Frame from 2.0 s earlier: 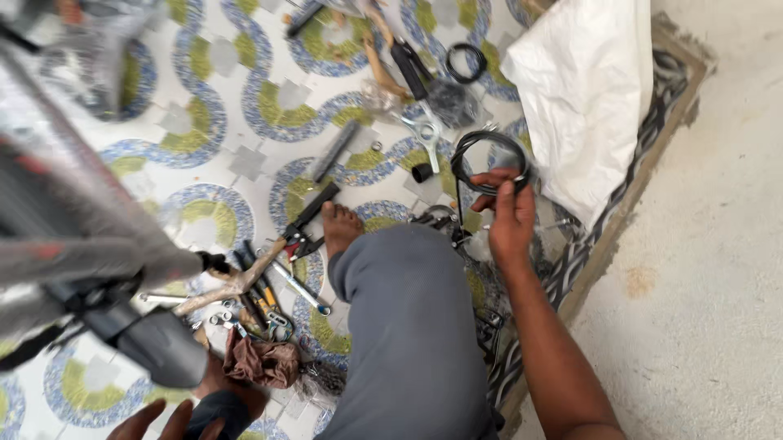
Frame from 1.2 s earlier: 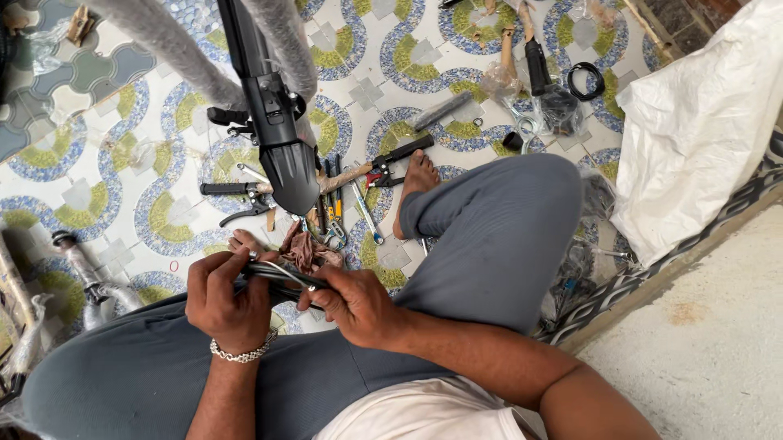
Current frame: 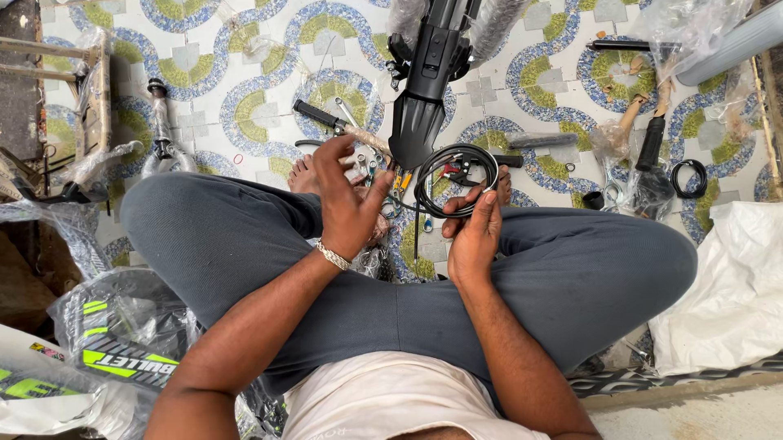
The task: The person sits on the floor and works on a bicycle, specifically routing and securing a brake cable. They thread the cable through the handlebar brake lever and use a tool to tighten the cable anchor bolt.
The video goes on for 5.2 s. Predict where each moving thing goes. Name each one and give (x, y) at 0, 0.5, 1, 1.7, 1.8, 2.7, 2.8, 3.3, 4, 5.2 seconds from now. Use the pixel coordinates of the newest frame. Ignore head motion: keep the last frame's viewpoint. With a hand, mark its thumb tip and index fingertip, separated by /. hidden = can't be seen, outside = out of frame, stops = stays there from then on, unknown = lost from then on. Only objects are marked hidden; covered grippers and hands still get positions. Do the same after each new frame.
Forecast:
black brake cable housing: (456, 181) (438, 193) (472, 180) (453, 171) (451, 170) (416, 187) (420, 193) (423, 202) (414, 193) (406, 198)
left hand: (396, 177)/(365, 138) (416, 183)/(410, 176) (376, 153)/(327, 123) (429, 212)/(420, 170) (432, 222)/(425, 181) (414, 229)/(410, 222) (415, 238)/(413, 227) (417, 247)/(413, 236) (421, 212)/(421, 193) (390, 167)/(391, 176)
right hand: (494, 195)/(469, 200) (464, 208)/(446, 214) (510, 201)/(485, 201) (492, 191)/(466, 195) (493, 189)/(467, 193) (468, 182)/(465, 170) (473, 180)/(454, 174) (456, 191)/(446, 165) (434, 198)/(449, 167) (445, 189)/(441, 171)

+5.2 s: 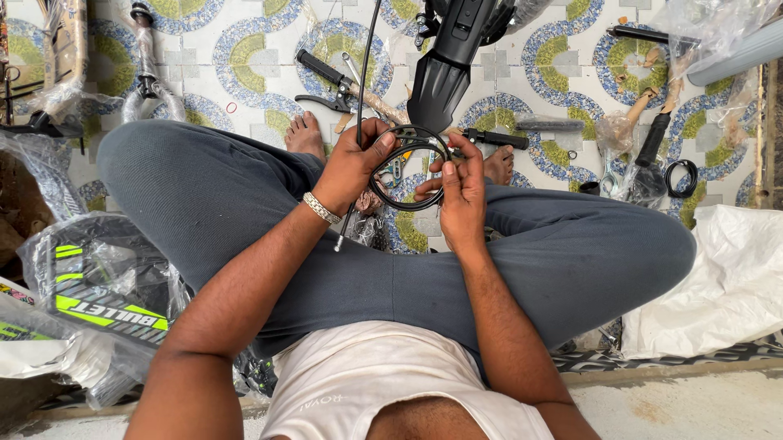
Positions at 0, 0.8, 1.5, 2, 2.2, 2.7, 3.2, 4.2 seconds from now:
black brake cable housing: (407, 169) (417, 169) (384, 166) (373, 169) (365, 168) (345, 193) (308, 100) (293, 96)
left hand: (393, 134)/(393, 143) (390, 145)/(393, 139) (283, 77)/(260, 51) (233, 75)/(220, 55) (211, 75)/(200, 51) (198, 72)/(161, 50) (390, 199)/(397, 184) (341, 193)/(361, 183)
right hand: (450, 163)/(446, 143) (466, 159)/(458, 154) (521, 163)/(502, 154) (465, 165)/(449, 170) (454, 173)/(441, 176) (435, 181)/(418, 186) (411, 194)/(409, 195) (421, 206)/(411, 206)

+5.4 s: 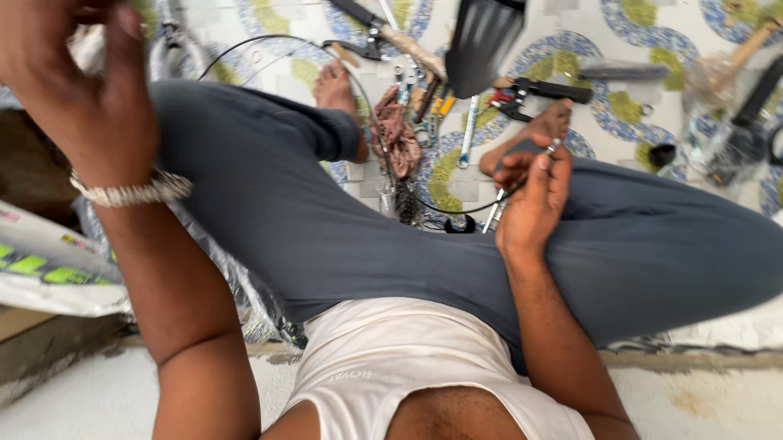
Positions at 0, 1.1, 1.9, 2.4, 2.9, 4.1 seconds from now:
black brake cable housing: (330, 55) hidden (302, 17) (299, 5) (364, 49) outside
silver inner brake wire: hidden hidden (397, 44) (410, 106) (447, 119) (587, 169)
right hand: (545, 156)/(537, 141) (524, 97)/(560, 62) (396, 45)/(396, 39) (552, 83)/(553, 83) (690, 100)/(709, 78) (655, 103)/(654, 94)

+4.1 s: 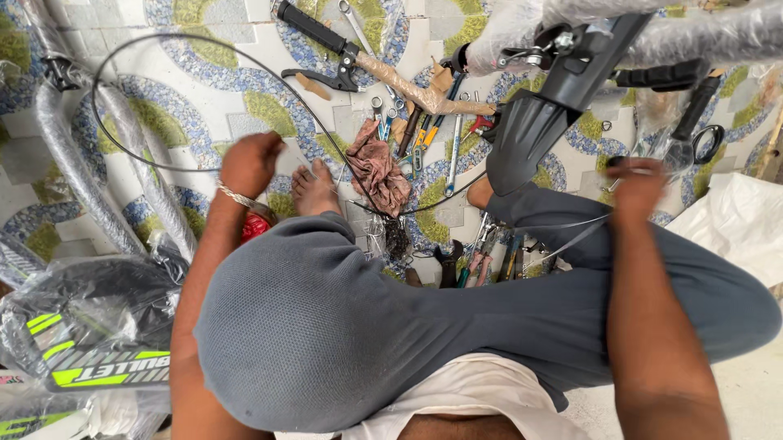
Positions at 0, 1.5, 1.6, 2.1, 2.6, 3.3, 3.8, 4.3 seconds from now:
black brake cable housing: (251, 59) (271, 73) stops
silver inner brake wire: (557, 225) (275, 150) (111, 147) (243, 207) (405, 148) (342, 191) (358, 190) (353, 203)
left hand: (282, 149)/(282, 145) (246, 131)/(235, 114) (186, 137)/(171, 122) (177, 150)/(167, 141) (170, 139)/(156, 133) (370, 108)/(353, 113) (344, 121)/(344, 118) (343, 110)/(343, 111)
right hand: (615, 171)/(614, 162) (378, 186)/(380, 183) (420, 199)/(423, 194) (516, 167)/(516, 162) (469, 200)/(466, 199) (352, 161)/(343, 157) (358, 141)/(350, 144) (345, 133)/(340, 138)

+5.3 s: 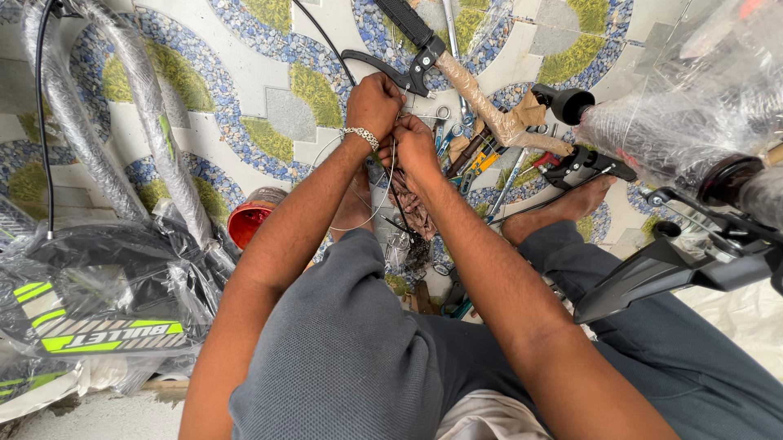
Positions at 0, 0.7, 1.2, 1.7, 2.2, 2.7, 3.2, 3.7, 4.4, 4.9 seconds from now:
silver inner brake wire: (373, 215) (377, 223) (383, 224) (367, 231) (366, 229) (366, 230) (375, 231) (386, 232) stops
left hand: (402, 98)/(392, 100) (402, 86)/(370, 73) (401, 84)/(372, 69) (398, 80)/(395, 64) (410, 90)/(391, 76) (415, 96)/(393, 71) (417, 93)/(392, 76) (404, 101)/(425, 61) (407, 90)/(425, 81) (408, 91)/(425, 80)
right hand: (395, 127)/(389, 128) (391, 130)/(386, 128) (396, 124)/(385, 126) (395, 127)/(383, 128) (393, 128)/(379, 127) (393, 127)/(381, 128) (428, 123)/(419, 130) (446, 114)/(436, 120) (434, 94)/(426, 103) (431, 96)/(429, 103)

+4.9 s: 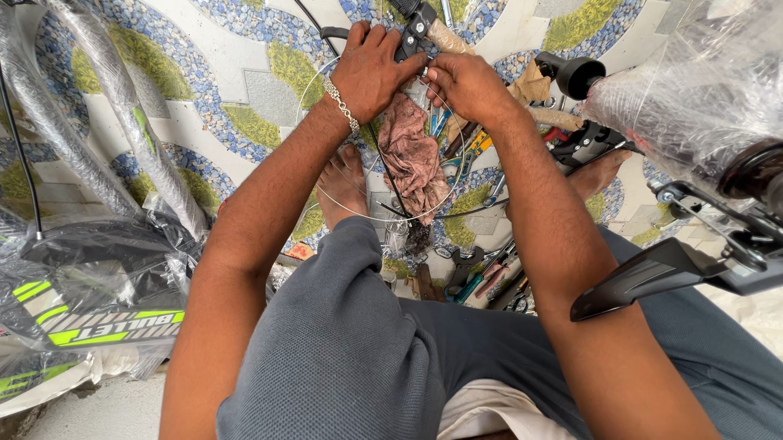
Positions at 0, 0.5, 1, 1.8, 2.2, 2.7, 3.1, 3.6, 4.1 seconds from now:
left hand: (403, 67)/(422, 54) (401, 65)/(422, 51) (396, 61)/(421, 53) (413, 71)/(419, 65) (421, 73)/(415, 76) (417, 74)/(429, 62) (413, 73)/(421, 55) (409, 77)/(412, 72) (407, 82)/(414, 66)
right hand: (429, 72)/(428, 80) (430, 72)/(431, 71) (430, 87)/(429, 88) (438, 74)/(438, 75) (436, 74)/(434, 75) (439, 72)/(438, 73) (445, 80)/(437, 76) (448, 73)/(444, 75) (450, 82)/(443, 73)

